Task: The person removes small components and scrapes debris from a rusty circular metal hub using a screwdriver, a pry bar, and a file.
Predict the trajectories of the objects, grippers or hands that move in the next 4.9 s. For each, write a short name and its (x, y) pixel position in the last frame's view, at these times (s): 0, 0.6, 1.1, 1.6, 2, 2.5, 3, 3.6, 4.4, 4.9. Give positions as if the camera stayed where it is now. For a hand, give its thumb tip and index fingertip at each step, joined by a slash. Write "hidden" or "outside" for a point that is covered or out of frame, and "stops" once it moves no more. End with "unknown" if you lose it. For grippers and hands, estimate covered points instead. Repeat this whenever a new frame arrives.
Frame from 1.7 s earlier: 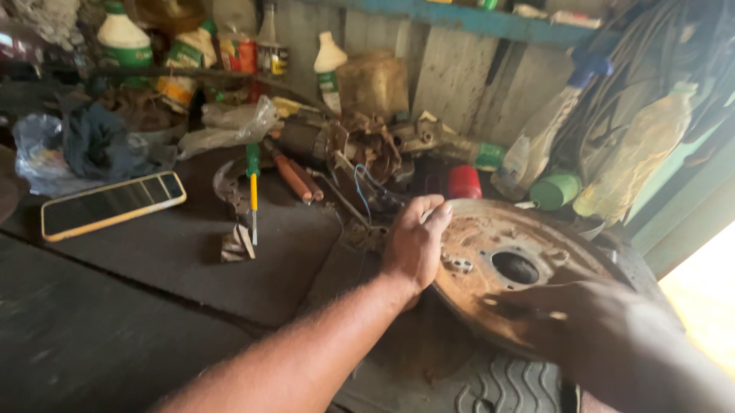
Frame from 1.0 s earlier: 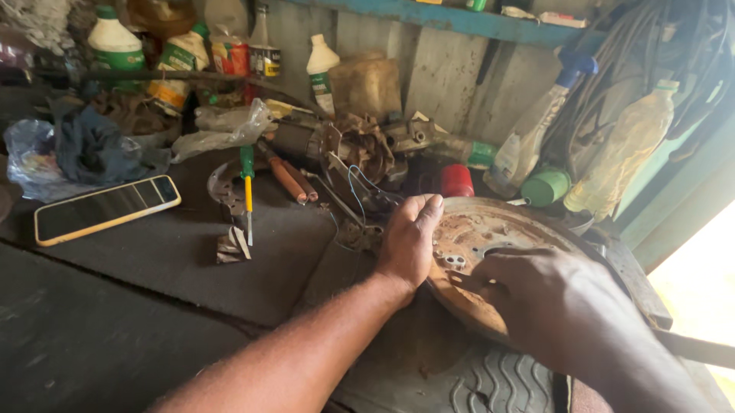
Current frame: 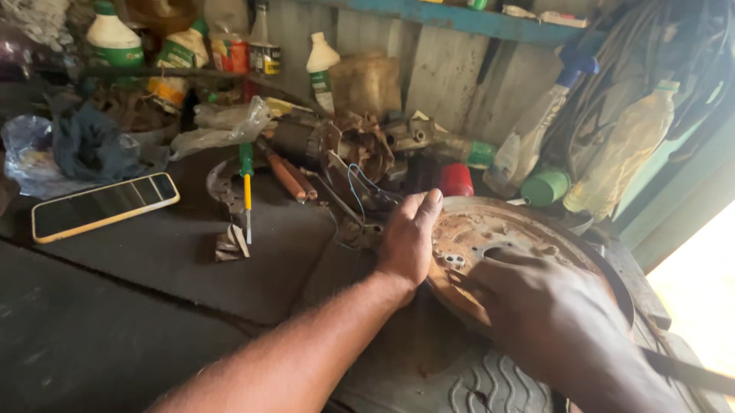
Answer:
long flat metal file: (473, 285) (468, 278) (475, 275) (467, 276) (465, 283) (463, 280) (519, 287) (512, 301) (478, 289) (492, 297)
right hand: (483, 290)/(468, 280) (477, 286)/(468, 278) (463, 282)/(470, 260) (464, 281)/(470, 273) (460, 294)/(463, 285) (453, 288)/(462, 282) (528, 296)/(526, 285) (520, 310)/(500, 288) (483, 302)/(473, 290) (495, 315)/(478, 294)

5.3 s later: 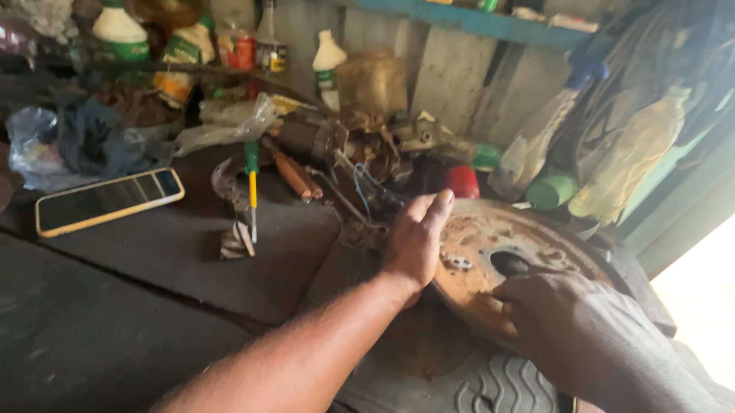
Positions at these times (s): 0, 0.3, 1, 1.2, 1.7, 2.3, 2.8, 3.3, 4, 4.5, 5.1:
rusty circular metal hub plate: (517, 270) (514, 268) (531, 270) (534, 266) (526, 276) (522, 269) (526, 270) (516, 276) (520, 274) (517, 277) (522, 272)
long flat metal file: (510, 301) (506, 289) (498, 272) (504, 269) (484, 284) (501, 310) (500, 307) (484, 305) (528, 329) (496, 319) (558, 336)
right hand: (511, 326)/(502, 301) (503, 308)/(498, 289) (500, 281)/(489, 268) (512, 291)/(514, 284) (487, 299)/(474, 286) (503, 328)/(487, 304) (499, 328)/(490, 302) (490, 332)/(490, 317) (508, 352)/(503, 326) (494, 339)/(487, 318) (539, 352)/(536, 330)

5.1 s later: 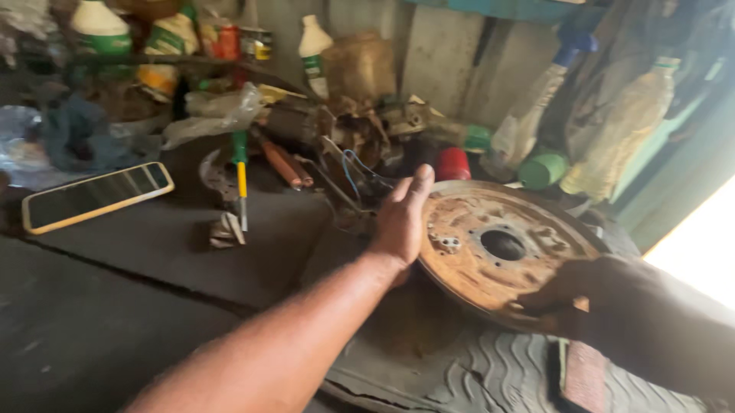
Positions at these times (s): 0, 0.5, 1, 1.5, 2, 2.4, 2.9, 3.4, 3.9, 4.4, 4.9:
long flat metal file: (540, 309) (532, 305) (496, 290) (479, 276) (581, 314) (561, 311) (566, 307) (542, 291) (592, 301) (560, 316) (564, 309)
right hand: (523, 325)/(520, 305) (519, 317)/(513, 298) (502, 309)/(498, 290) (476, 295)/(469, 278) (598, 315)/(593, 324) (537, 312)/(539, 305) (554, 309)/(555, 309) (531, 305)/(540, 303) (605, 297)/(592, 294) (554, 324)/(569, 330) (579, 326)/(573, 324)

